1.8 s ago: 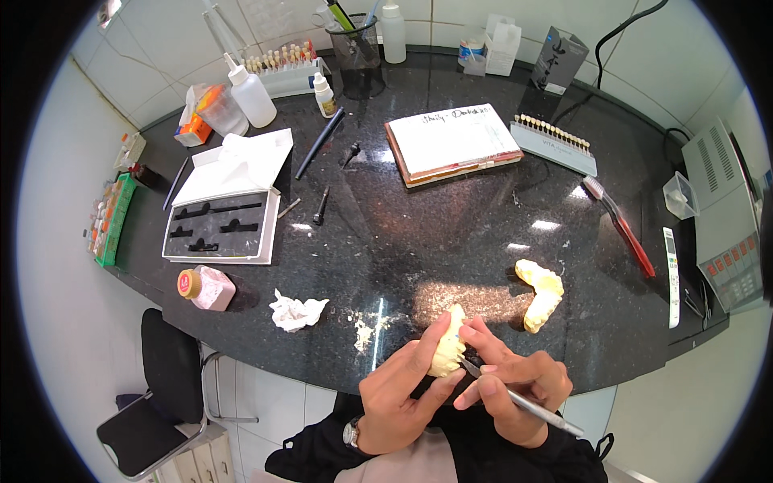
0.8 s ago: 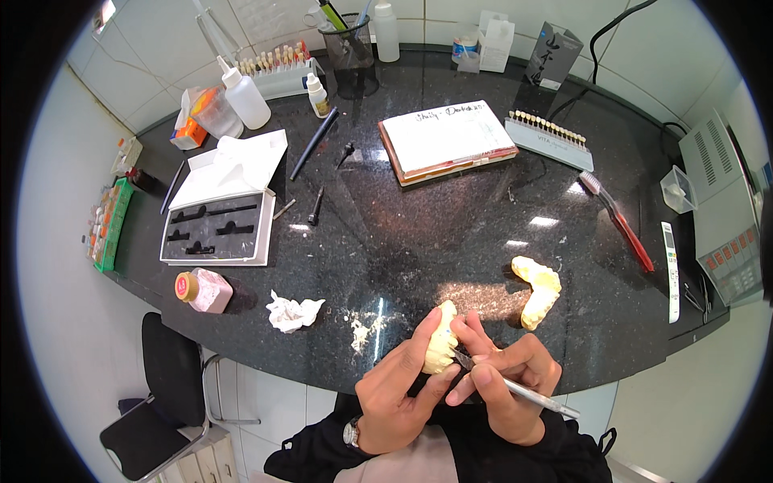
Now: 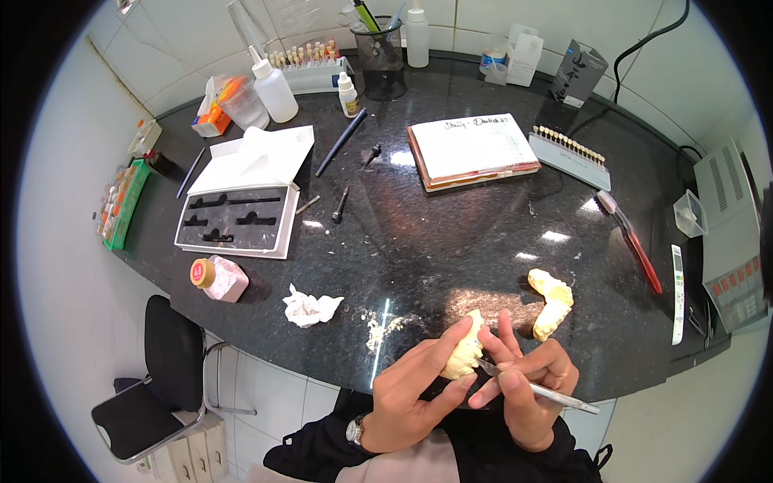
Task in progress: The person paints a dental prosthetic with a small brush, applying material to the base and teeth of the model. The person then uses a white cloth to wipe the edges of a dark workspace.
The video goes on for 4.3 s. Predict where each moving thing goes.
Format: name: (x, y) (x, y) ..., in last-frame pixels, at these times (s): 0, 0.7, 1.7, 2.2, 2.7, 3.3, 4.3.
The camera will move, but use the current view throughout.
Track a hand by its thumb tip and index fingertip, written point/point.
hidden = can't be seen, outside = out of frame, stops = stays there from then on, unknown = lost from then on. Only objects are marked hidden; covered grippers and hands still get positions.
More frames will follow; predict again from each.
pale yellow dental model: (465, 348) (466, 346) (467, 348) (464, 348) (462, 349) (462, 347) (446, 335)
silver craft knife: (537, 390) (538, 386) (540, 395) (532, 393) (535, 395) (522, 396) (534, 384)
left hand: (475, 375)/(462, 319) (475, 373)/(462, 318) (474, 374)/(465, 321) (468, 377)/(461, 323) (470, 376)/(458, 322) (465, 374)/(455, 320) (455, 356)/(437, 305)
right hand: (510, 366)/(513, 368) (512, 361)/(511, 364) (512, 368)/(515, 374) (500, 375)/(502, 373) (509, 373)/(510, 375) (484, 379)/(486, 377) (498, 364)/(497, 360)

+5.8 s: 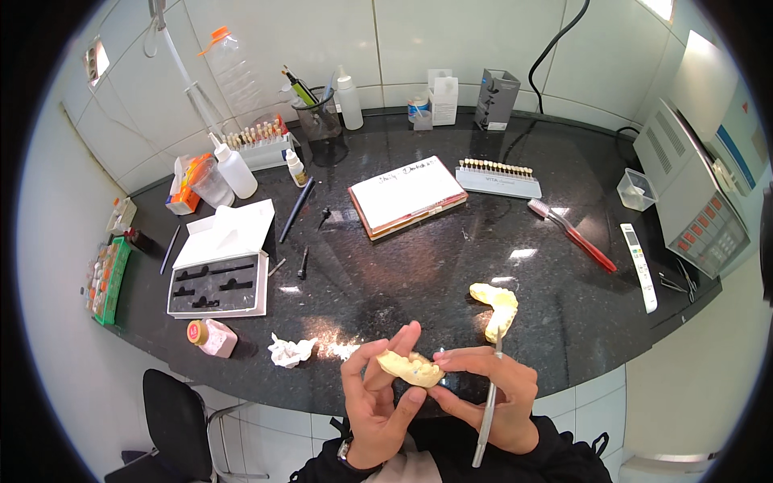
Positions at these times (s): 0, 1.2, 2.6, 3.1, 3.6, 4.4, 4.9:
pale yellow dental model: (409, 368) (418, 374) (413, 378) (405, 387) stops
silver craft knife: (490, 398) (509, 382) (498, 413) (479, 432) (473, 442) (463, 432) (469, 428)
left hand: (425, 388)/(378, 337) (424, 380)/(410, 358) (424, 390)/(403, 361) (424, 395)/(391, 371) (426, 398)/(386, 378) stops
right hand: (432, 392)/(443, 363) (483, 377)/(491, 368) (448, 404)/(453, 392) (443, 415)/(440, 401) (433, 418)/(431, 400) (427, 405)/(440, 392) (433, 409)/(442, 395)

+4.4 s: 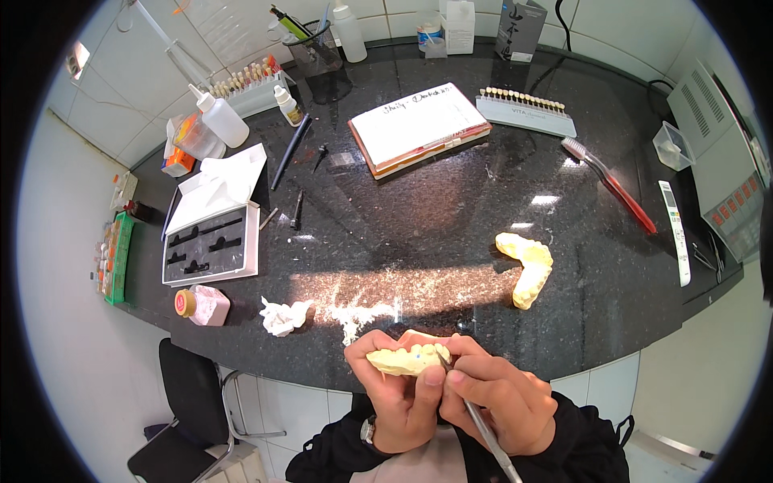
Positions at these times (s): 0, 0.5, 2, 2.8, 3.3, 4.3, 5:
silver craft knife: (479, 421) (486, 418) (499, 418) (501, 414) (483, 419) (505, 409) (524, 395)
left hand: (432, 368)/(387, 342) (434, 369)/(388, 343) (423, 379)/(392, 340) (433, 378)/(399, 341) (426, 377)/(386, 347) (427, 372)/(399, 335) (427, 368)/(403, 338)
right hand: (440, 385)/(455, 373) (445, 391)/(458, 376) (450, 396)/(462, 384) (453, 388)/(465, 375) (440, 380)/(450, 372) (454, 381)/(464, 365) (463, 364)/(472, 355)

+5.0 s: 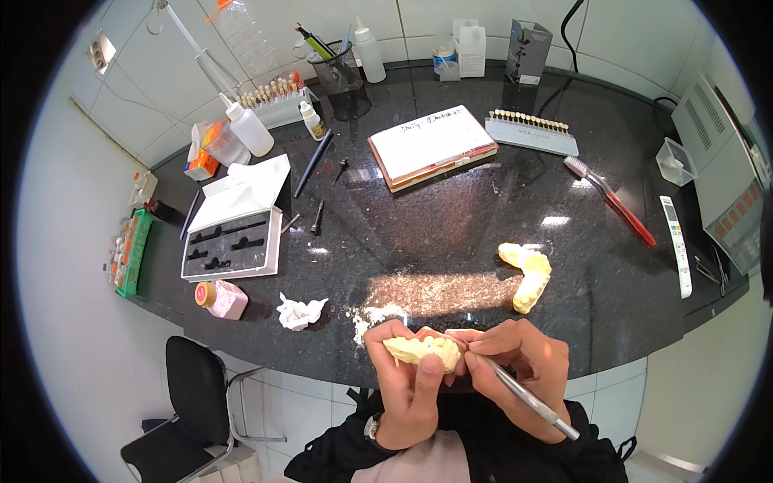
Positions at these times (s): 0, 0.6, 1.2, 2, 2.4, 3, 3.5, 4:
silver craft knife: (521, 391) (498, 415) (492, 417) (484, 412) (509, 410) (502, 412) (505, 402) (487, 417)
right hand: (464, 361)/(473, 352) (455, 378)/(464, 368) (455, 378)/(461, 366) (451, 374)/(460, 365) (452, 378)/(467, 362) (455, 374)/(466, 366) (451, 375)/(461, 358) (447, 375)/(457, 368)

